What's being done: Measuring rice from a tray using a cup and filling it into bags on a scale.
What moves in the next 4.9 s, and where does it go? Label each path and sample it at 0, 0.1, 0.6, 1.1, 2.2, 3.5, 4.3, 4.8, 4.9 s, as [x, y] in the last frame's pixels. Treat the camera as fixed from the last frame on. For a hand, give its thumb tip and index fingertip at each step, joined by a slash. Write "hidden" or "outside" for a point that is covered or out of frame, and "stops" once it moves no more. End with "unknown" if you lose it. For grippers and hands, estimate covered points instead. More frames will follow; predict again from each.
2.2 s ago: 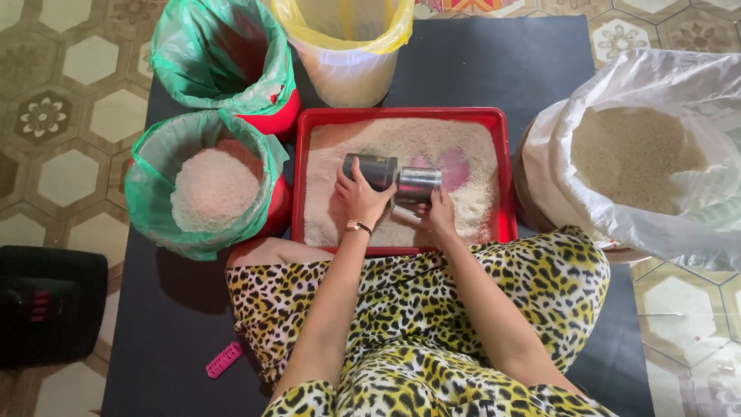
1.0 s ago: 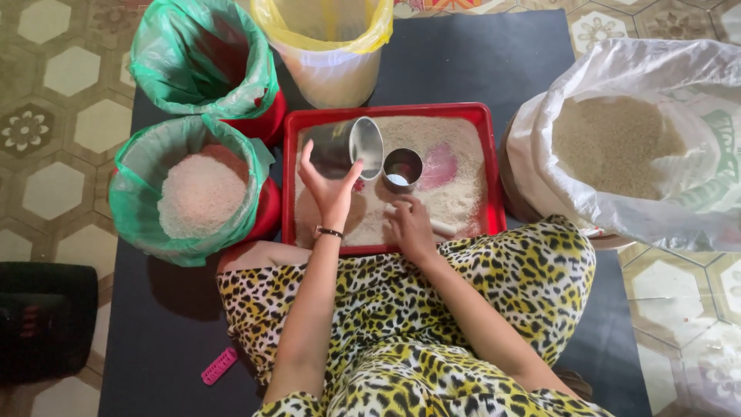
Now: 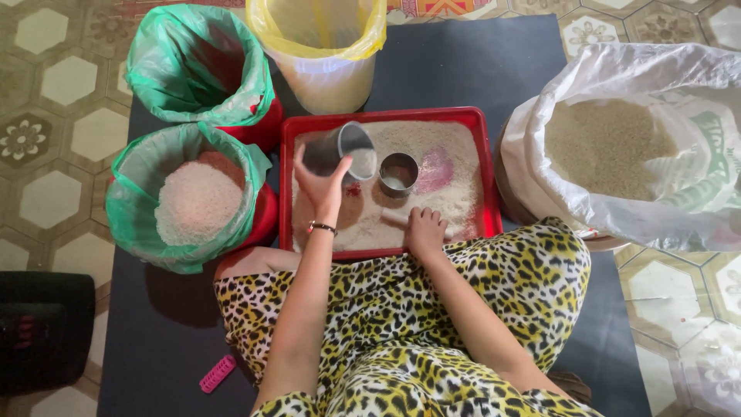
large dark metal cup: [342, 154] [338, 171] [323, 190] [323, 190] [337, 181] [353, 183] stops
small shiny steel cup: [398, 174] [398, 174] [398, 174] [398, 174] [405, 175] [278, 209] [148, 253] [167, 204] [174, 193]
white leveling rod: [411, 224] [411, 222] [412, 156] [406, 220] stops
left hand: [353, 157]/[305, 143] [343, 170]/[302, 165] [310, 192]/[295, 201] [312, 193]/[297, 200] [331, 184]/[302, 187] [317, 227]/[241, 211] [182, 263]/[108, 252] [186, 228]/[161, 178] [200, 220]/[178, 173]
right hand: [409, 227]/[414, 216] [410, 225]/[412, 217] [412, 164]/[412, 154] [406, 210]/[406, 189] [409, 202]/[411, 190] [401, 206]/[411, 179] [394, 206]/[401, 182] stops

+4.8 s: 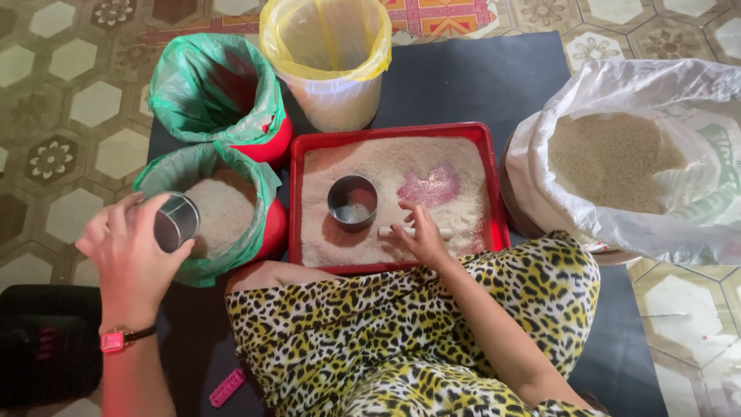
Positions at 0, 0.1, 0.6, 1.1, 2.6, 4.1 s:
small shiny steel cup: [171, 222] [178, 212] [394, 206] [460, 161] [412, 174] [392, 192]
left hand: [189, 244]/[167, 198] [203, 237]/[182, 193] [396, 214]/[368, 186] [370, 212]/[329, 187] [373, 211]/[347, 181] [325, 200]/[314, 200]
right hand: [393, 224]/[398, 202] [394, 224]/[398, 202] [404, 225]/[396, 210] [455, 179]/[458, 173] [412, 187]/[414, 188] [399, 212]/[398, 210]

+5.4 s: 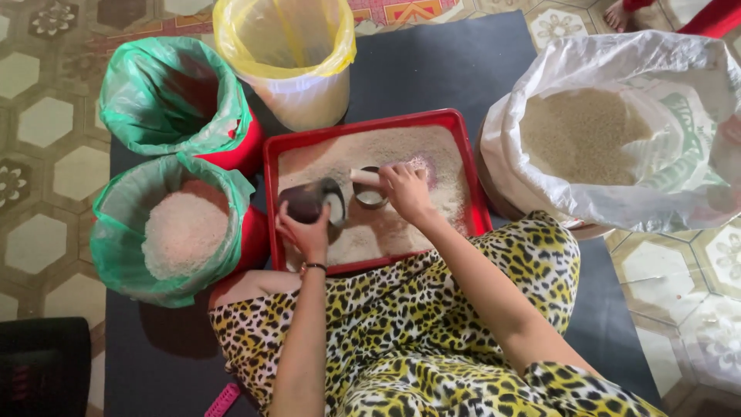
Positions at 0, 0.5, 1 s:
white leveling rod: [380, 181] [377, 191] [417, 199]
left hand: [333, 205]/[289, 197] [350, 217]/[307, 196] [374, 203]/[377, 201]
right hand: [382, 186]/[383, 177] [385, 195]/[380, 185] [388, 220]/[383, 194]

